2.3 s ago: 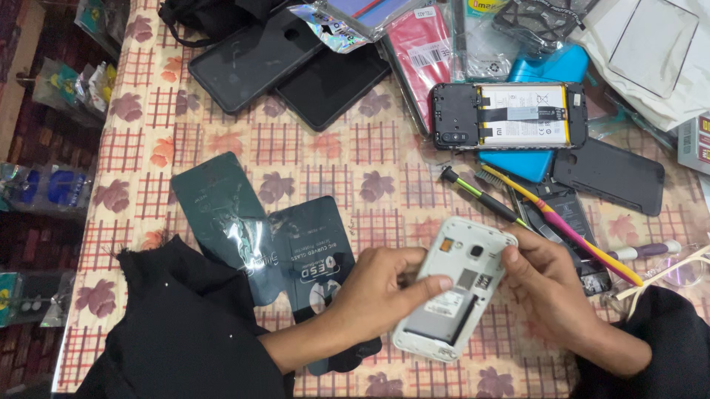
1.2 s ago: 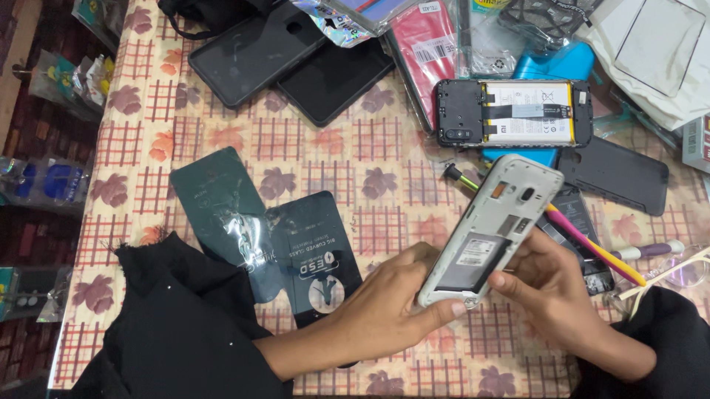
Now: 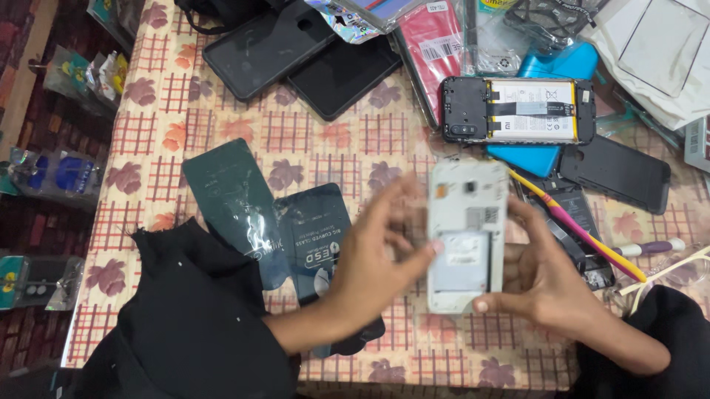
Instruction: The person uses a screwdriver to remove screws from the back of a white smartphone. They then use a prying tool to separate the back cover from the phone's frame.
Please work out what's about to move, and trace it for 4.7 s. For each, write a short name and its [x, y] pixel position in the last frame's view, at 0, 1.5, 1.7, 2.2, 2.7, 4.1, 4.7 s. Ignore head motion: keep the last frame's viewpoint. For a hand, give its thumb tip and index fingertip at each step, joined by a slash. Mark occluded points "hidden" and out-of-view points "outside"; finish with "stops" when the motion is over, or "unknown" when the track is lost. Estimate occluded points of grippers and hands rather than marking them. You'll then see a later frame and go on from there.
white smartphone with open back: [467, 236] [455, 282] stops
green and black screwdriver: [488, 191] [488, 191] [488, 191] [493, 202] [531, 197] [543, 208] [539, 211]
left hand: [434, 246]/[415, 180] [330, 199]/[335, 192] [348, 201]/[350, 201] [344, 204]/[357, 193] [396, 231]/[404, 218] [378, 236]/[395, 221] [380, 240]/[396, 223]
right hand: [476, 300]/[494, 197] [507, 222]/[512, 195] [503, 224]/[503, 193] [503, 224]/[508, 179] [528, 223]/[597, 156] [533, 233]/[621, 177] [527, 239]/[590, 181]

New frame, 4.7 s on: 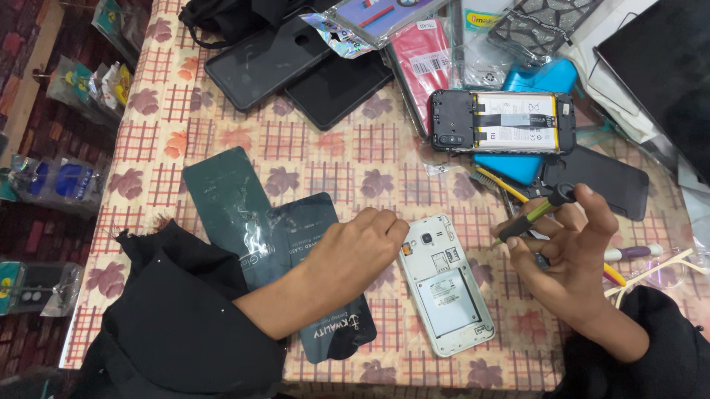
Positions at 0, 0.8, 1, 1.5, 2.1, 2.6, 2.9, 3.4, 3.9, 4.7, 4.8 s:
green and black screwdriver: [526, 218] [523, 222] [523, 222] [523, 228] [531, 247] [527, 247] [529, 248] [522, 239] [510, 212] [454, 202] [450, 203]
left hand: [373, 246]/[389, 230] [379, 248]/[387, 239] [383, 249]/[389, 235] [385, 247]/[389, 238] [409, 237]/[402, 230] [399, 233]/[401, 226] [398, 233]/[402, 226] [403, 236]/[401, 229] [415, 267]/[412, 210] [418, 273]/[416, 197] [418, 275]/[415, 197]
right hand: [516, 246]/[574, 190] [511, 250]/[571, 196] [512, 249]/[571, 197] [509, 255]/[571, 209] [512, 259]/[569, 231] [512, 258]/[571, 231] [516, 261]/[574, 229] [509, 256]/[563, 225] [491, 223]/[572, 181] [440, 218]/[486, 182] [437, 219]/[484, 178]

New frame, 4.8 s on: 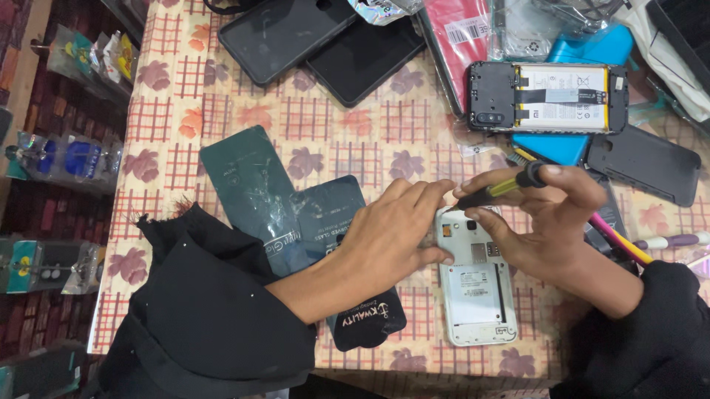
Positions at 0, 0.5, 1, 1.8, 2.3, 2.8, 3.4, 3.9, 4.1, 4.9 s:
green and black screwdriver: [491, 193] [483, 207] [490, 202] [487, 204] [491, 216] [504, 206] [503, 209] [504, 212] [501, 212] [578, 204]
left hand: [449, 265]/[447, 183] [447, 265]/[448, 184] [437, 210]/[444, 168] [336, 216]/[347, 211] [378, 212]/[383, 195] [355, 210]/[367, 206] [356, 203]/[371, 197] [367, 205]/[385, 198] [371, 202]/[392, 188] [447, 233]/[443, 187]
right hand: [472, 208]/[536, 168] [463, 220]/[527, 193] [475, 215]/[530, 184] [464, 224]/[527, 190] [466, 221]/[527, 202] [482, 217]/[549, 196] [481, 216]/[545, 201] [477, 222]/[534, 202] [477, 221]/[539, 206] [524, 210]/[678, 180]

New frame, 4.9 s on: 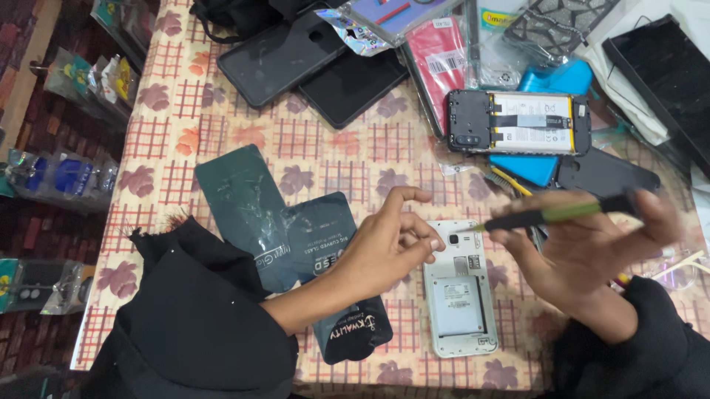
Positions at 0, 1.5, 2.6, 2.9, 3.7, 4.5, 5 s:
green and black screwdriver: [548, 215] [562, 254] [523, 213] [522, 213] [525, 214] [521, 205] [526, 210]
left hand: [432, 245]/[427, 201] [435, 232]/[439, 197] [403, 198]/[407, 174] [377, 202]/[383, 189] [354, 216]/[359, 215] [440, 339]/[473, 338] [437, 338]/[466, 335]
right hand: [502, 222]/[630, 192] [677, 254]/[540, 225] [497, 236]/[559, 198] [499, 238]/[561, 201] [501, 228]/[568, 204] [500, 225]/[560, 190] [490, 229]/[571, 195]

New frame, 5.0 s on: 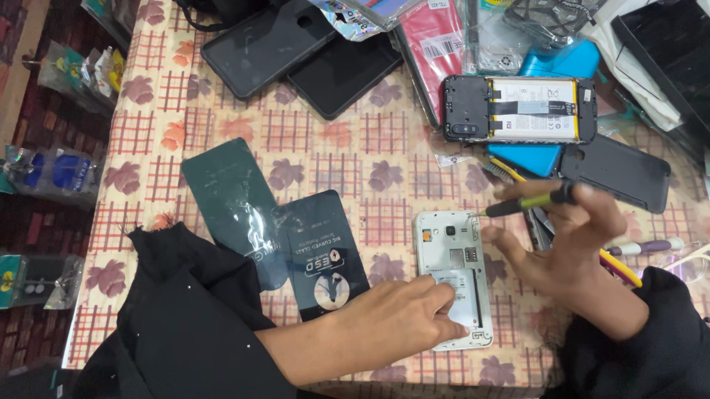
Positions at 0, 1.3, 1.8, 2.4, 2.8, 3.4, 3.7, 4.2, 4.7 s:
white smartphone with open back: [453, 280] [452, 282] [452, 282] [450, 281] [452, 282] [445, 243] stops
green and black screwdriver: [521, 204] [524, 196] [516, 213] [516, 196] [521, 206] [571, 225] [571, 273] [570, 281] [571, 289]
left hand: [432, 335]/[462, 331] [432, 334]/[463, 331] [430, 334]/[462, 331] [432, 334]/[461, 331] [434, 336]/[463, 333] [413, 261]/[437, 246] [441, 265]/[447, 233] [448, 271]/[453, 236] [450, 275]/[456, 241]
right hand: [486, 223]/[567, 188] [486, 222]/[577, 166] [485, 226]/[558, 208] [498, 214]/[550, 177] [492, 218]/[561, 189] [520, 228]/[639, 214] [517, 278]/[573, 244] [517, 281]/[565, 260] [512, 289]/[530, 276]

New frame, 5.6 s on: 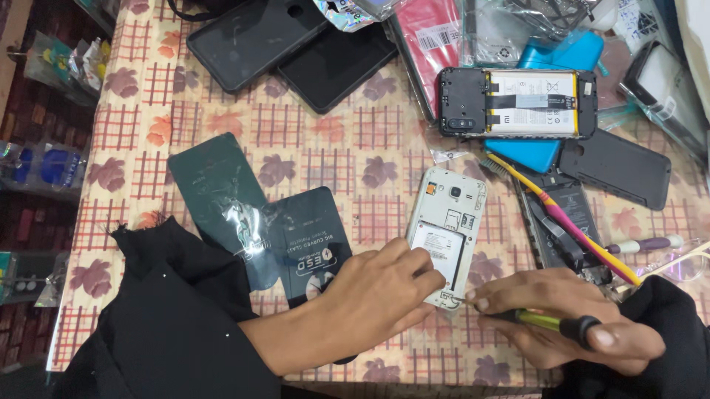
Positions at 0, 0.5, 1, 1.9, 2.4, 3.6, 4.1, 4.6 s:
white smartphone with open back: [445, 238] [435, 238] [432, 238] [427, 239] stops
green and black screwdriver: [528, 317] [519, 314] [508, 310] [516, 302] [506, 308] [507, 306] [506, 289] [505, 293]
left hand: [426, 315]/[434, 287] [428, 316]/[428, 288] [430, 318]/[427, 287] [335, 221]/[349, 214] [325, 221]/[340, 215] [375, 232]/[388, 211] [370, 238]/[390, 215] [378, 244]/[393, 220]
right hand: [552, 342]/[493, 311] [529, 338]/[491, 304] [484, 312]/[521, 308] [497, 314]/[505, 285] [497, 316]/[527, 304] [493, 315]/[537, 305] [499, 325]/[531, 285] [500, 322]/[533, 284]

